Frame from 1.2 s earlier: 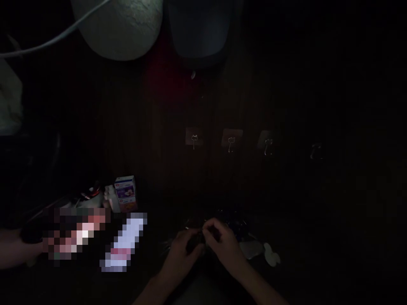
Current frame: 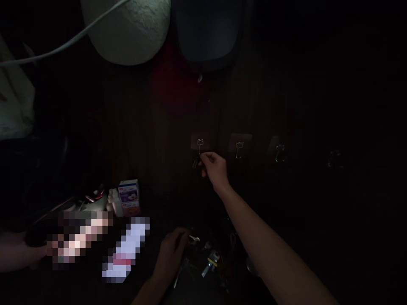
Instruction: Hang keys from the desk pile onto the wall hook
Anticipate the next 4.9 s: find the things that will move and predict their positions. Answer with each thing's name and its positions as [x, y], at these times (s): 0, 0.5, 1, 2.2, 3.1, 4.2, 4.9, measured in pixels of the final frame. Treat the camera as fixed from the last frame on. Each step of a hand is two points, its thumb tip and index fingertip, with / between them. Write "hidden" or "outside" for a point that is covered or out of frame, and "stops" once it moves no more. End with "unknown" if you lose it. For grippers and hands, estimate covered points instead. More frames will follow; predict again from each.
left hand: [188, 233]/[191, 237] [188, 234]/[191, 236] [184, 232]/[187, 232] [176, 237]/[183, 228] [186, 231]/[191, 224] [189, 232]/[191, 223] [194, 236]/[198, 241]
right hand: [201, 155]/[201, 158] [203, 164]/[204, 166] [207, 195]/[205, 195] [202, 234]/[192, 226] [197, 223]/[199, 220] [198, 224]/[195, 221] [197, 227]/[191, 226]

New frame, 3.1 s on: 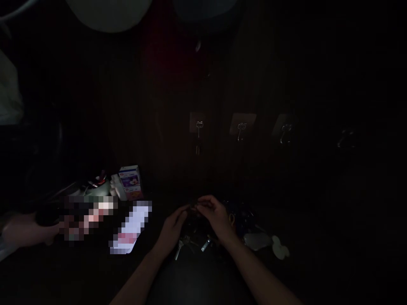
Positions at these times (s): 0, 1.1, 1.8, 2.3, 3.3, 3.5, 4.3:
small dark key on ring: [193, 211] [193, 210] [194, 217] [198, 216] [200, 207] [199, 189] [202, 148]
left hand: [186, 212]/[192, 205] [189, 213]/[192, 205] [193, 216]/[197, 221] [196, 221]/[194, 219] [187, 210]/[194, 214] [185, 208]/[192, 212] [179, 208]/[179, 203]
right hand: [197, 205]/[199, 202] [197, 205]/[194, 202] [197, 208]/[191, 207] [198, 205]/[198, 207] [202, 198]/[201, 196] [203, 182]/[201, 179] [203, 138]/[205, 137]

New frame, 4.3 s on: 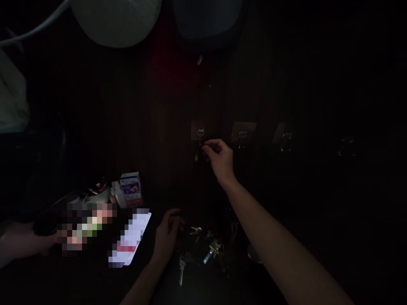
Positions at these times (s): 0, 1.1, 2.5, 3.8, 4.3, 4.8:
bunch of metal keys: [212, 251] [212, 251] [212, 251] [203, 248] [204, 245] [208, 248]
left hand: [180, 217]/[180, 212] [172, 216]/[174, 210] [178, 225]/[182, 224] [203, 236]/[210, 231] [206, 240]/[205, 230] [202, 233]/[209, 238]
right hand: [204, 146]/[206, 145] [209, 200]/[201, 195] [218, 232]/[210, 228] [208, 235]/[205, 235] [211, 229]/[210, 231] [211, 224]/[212, 232]

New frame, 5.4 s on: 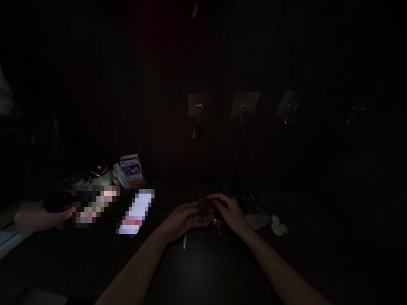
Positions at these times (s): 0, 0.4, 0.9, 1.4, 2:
left hand: [202, 209]/[210, 205] [205, 214]/[203, 208] [201, 214]/[208, 205] [194, 218]/[206, 212] [188, 214]/[198, 208]
right hand: [213, 199]/[206, 199] [207, 206]/[201, 203] [213, 200]/[205, 200] [209, 203]/[206, 205] [207, 194]/[205, 191]

